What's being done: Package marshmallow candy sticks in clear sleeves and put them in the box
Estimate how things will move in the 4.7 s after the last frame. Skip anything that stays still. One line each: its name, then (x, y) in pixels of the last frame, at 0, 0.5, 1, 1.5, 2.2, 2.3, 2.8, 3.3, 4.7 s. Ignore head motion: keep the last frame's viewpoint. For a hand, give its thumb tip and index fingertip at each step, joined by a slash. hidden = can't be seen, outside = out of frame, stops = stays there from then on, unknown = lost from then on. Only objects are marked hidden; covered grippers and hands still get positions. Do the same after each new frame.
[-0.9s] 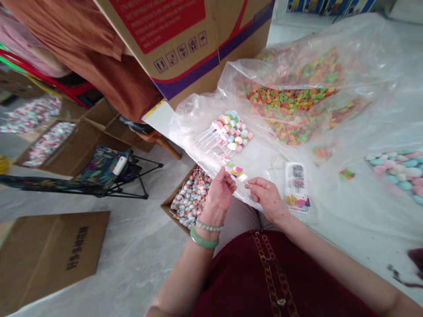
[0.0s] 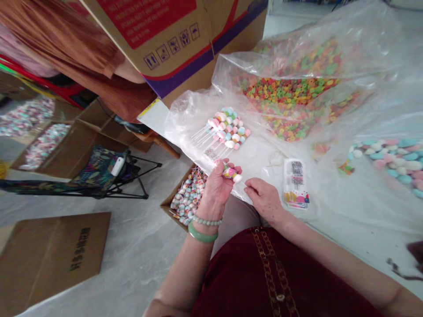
pastel marshmallow candy stick: (232, 174) (231, 173) (234, 171) (236, 169) (236, 172) (235, 172) (235, 172) (240, 166) (242, 168)
clear printed sleeve: (225, 168) (226, 167) (229, 167) (231, 163) (231, 168) (231, 168) (231, 169) (236, 161) (238, 164)
left hand: (222, 160)/(226, 161) (223, 159)/(232, 161) (230, 161)/(235, 161) (241, 170)/(242, 170) (229, 158)/(236, 161) (228, 159)/(231, 160) (229, 158)/(228, 159) (237, 161)/(243, 163) (233, 166)/(237, 170)
right hand: (245, 190)/(245, 191) (241, 188)/(240, 187) (244, 183)/(243, 184) (245, 181)/(246, 183) (245, 182)/(244, 185) (245, 183)/(244, 186) (248, 185)/(243, 175) (251, 177)/(247, 173) (253, 180)/(249, 175)

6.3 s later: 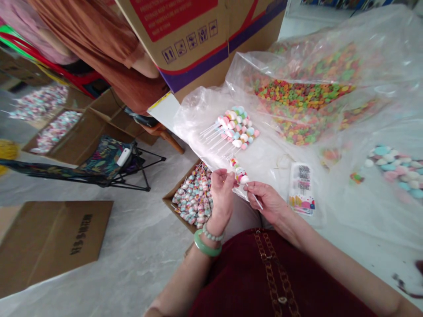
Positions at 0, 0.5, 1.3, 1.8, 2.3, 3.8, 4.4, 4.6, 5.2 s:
pastel marshmallow candy stick: (240, 173) (241, 173) (243, 169) (239, 180) (236, 182) (231, 185) (235, 184) (234, 183) (233, 180)
clear printed sleeve: (238, 170) (239, 170) (241, 166) (235, 176) (233, 178) (228, 182) (232, 182) (232, 182) (230, 178)
right hand: (247, 189)/(245, 190) (248, 189)/(246, 190) (255, 186)/(252, 189) (250, 191)/(248, 196) (246, 195)/(245, 200) (243, 197)/(244, 204) (246, 195)/(246, 201) stops

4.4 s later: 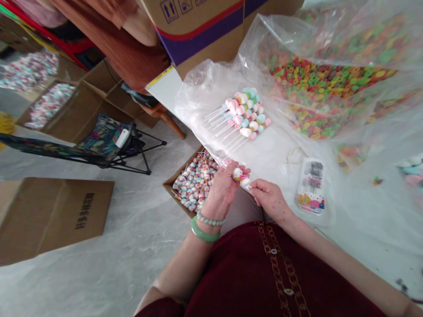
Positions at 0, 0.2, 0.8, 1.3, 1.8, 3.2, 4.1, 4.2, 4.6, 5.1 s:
pastel marshmallow candy stick: (241, 177) (240, 176) (239, 172) (244, 164) (242, 169) (236, 174) (240, 176) (241, 175) (240, 175) (240, 166)
clear printed sleeve: (238, 174) (238, 174) (236, 169) (243, 163) (241, 168) (235, 173) (238, 174) (239, 173) (238, 174) (240, 166)
left hand: (234, 159)/(237, 164) (236, 159)/(237, 164) (236, 159)/(239, 160) (246, 174)/(246, 176) (241, 184)/(245, 186) unknown
right hand: (252, 189)/(251, 195) (252, 190)/(251, 194) (251, 188)/(250, 193) (258, 188)/(258, 193) (256, 200)/(255, 204) (254, 189)/(252, 195) (248, 191)/(248, 194) (250, 191)/(250, 194) (251, 192)/(250, 195) (254, 188)/(254, 190)

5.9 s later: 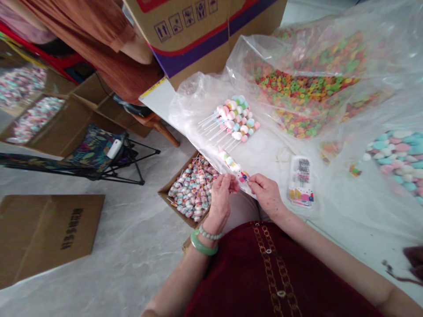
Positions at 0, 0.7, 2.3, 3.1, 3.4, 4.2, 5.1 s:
pastel marshmallow candy stick: (237, 169) (232, 173) (228, 177) (267, 167) (245, 158) (248, 165) (252, 169)
clear printed sleeve: (237, 169) (232, 173) (227, 176) (268, 166) (246, 156) (249, 163) (252, 168)
gold twist tie: hidden hidden hidden hidden (288, 147) (246, 177) (244, 179)
left hand: (232, 176)/(236, 182) (243, 177)/(246, 180) unknown
right hand: (249, 183)/(248, 188) (247, 188)/(240, 188) (243, 190)/(239, 191) (261, 172)/(261, 169) (290, 149)/(285, 151) (251, 181)/(248, 187) (248, 183)/(238, 183)

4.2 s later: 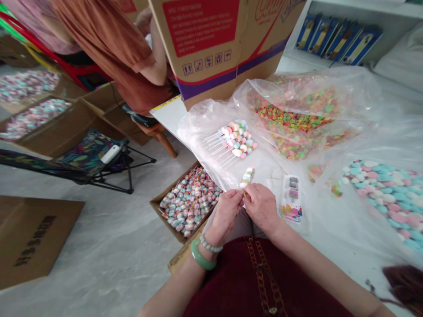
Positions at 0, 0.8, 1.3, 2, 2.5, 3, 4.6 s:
pastel marshmallow candy stick: (247, 179) (249, 183) (242, 181) (251, 183) (254, 254) (237, 201) hidden
clear printed sleeve: (247, 177) (250, 182) (242, 179) (252, 182) (255, 255) (237, 201) hidden
gold twist tie: (244, 190) (242, 192) (240, 192) (239, 191) (238, 222) hidden hidden
left hand: (246, 190)/(243, 202) (243, 197)/(244, 204) (239, 192)/(238, 201) (243, 193)/(243, 203) (236, 235)/(233, 235) (216, 195)/(230, 204) (205, 169)/(199, 171)
right hand: (248, 194)/(245, 199) (245, 196)/(236, 196) (244, 193)/(242, 194) (244, 199)/(243, 192) (242, 233)/(240, 237) (225, 202)/(227, 204) unknown

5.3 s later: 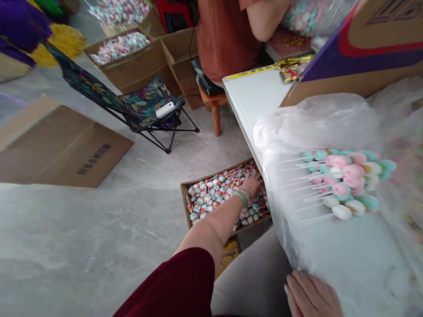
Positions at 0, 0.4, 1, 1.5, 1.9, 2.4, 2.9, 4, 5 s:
clear printed sleeve: hidden hidden outside outside (316, 286) (286, 269) (301, 262) outside (342, 268)
pastel marshmallow candy stick: hidden hidden hidden hidden hidden (365, 213) (414, 275) (387, 313) outside
right hand: (292, 286)/(286, 278) outside outside outside (349, 254)/(347, 254) (334, 219)/(337, 225) outside/(397, 309) outside outside

